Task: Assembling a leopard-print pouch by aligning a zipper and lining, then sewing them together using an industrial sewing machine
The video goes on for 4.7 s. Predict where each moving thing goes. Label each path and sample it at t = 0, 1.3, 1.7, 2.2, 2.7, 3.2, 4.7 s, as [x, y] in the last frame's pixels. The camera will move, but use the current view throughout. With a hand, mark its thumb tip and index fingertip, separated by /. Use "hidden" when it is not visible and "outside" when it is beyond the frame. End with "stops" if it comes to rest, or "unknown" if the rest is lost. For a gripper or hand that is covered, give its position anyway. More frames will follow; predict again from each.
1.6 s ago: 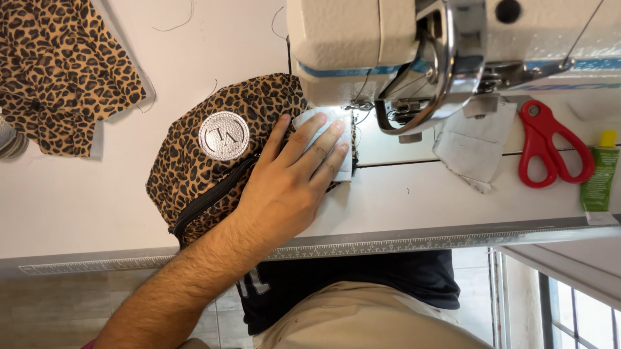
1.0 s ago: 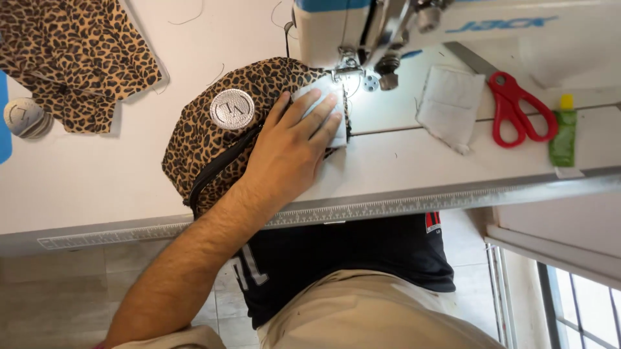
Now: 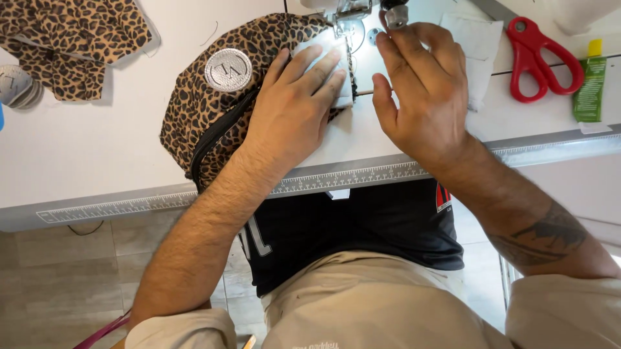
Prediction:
leopard-print zipper pouch with white lining: [245, 95] [253, 92] [259, 90] [257, 89] [255, 89] [252, 91] [244, 87]
left hand: [334, 99]/[340, 70] [346, 94]/[345, 67] [323, 76]/[336, 55] [321, 91]/[338, 68] [327, 93]/[339, 69] [334, 89]/[340, 72] [337, 91]/[331, 69]
right hand: [377, 71]/[381, 35] [394, 74]/[378, 67] [390, 76]/[379, 69] [381, 93]/[370, 94] [351, 84]/[359, 73] [351, 87]/[356, 96] [347, 102]/[343, 85]

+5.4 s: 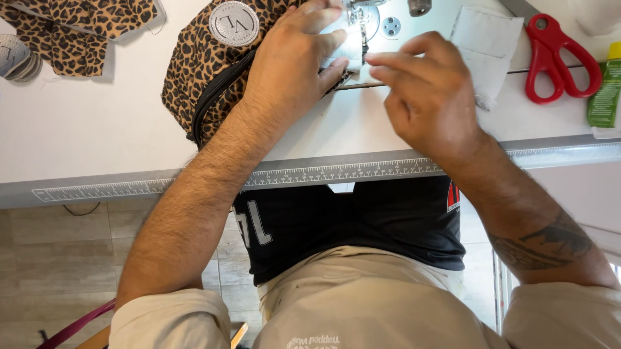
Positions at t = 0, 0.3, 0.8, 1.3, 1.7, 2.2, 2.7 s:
leopard-print zipper pouch with white lining: [247, 52] [249, 51] [248, 39] [247, 32] [243, 24] [244, 32] [246, 33]
left hand: [347, 64]/[337, 43] [347, 62]/[336, 43] [345, 47]/[340, 16] [346, 44]/[341, 10] [342, 35]/[337, 9] [347, 43]/[339, 18] [346, 36]/[340, 13]
right hand: [403, 79]/[374, 71] [380, 89]/[353, 73] [372, 85]/[354, 56] [402, 69]/[400, 26] [396, 72]/[403, 19] [399, 69]/[405, 22] [399, 68]/[406, 21]

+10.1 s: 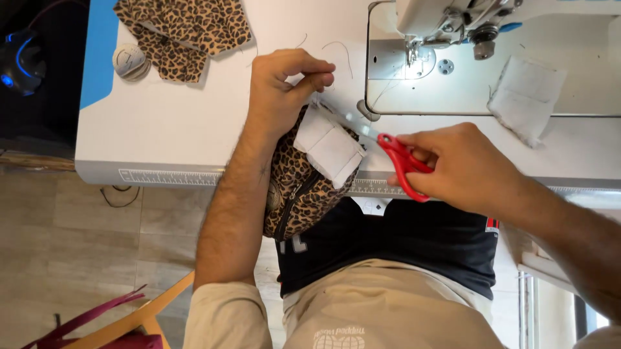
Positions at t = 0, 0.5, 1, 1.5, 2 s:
red-handled scissors: [387, 142] [379, 143] [374, 123] [431, 140] [388, 131]
left hand: [335, 77]/[332, 72] [332, 75]/[329, 71] [313, 58]/[312, 57] [334, 110]/[337, 98] [329, 81]/[321, 70]
right hand: [401, 184]/[394, 143] [389, 186]/[386, 149] [382, 165]/[382, 121] [448, 188]/[442, 139] [397, 175]/[392, 128]

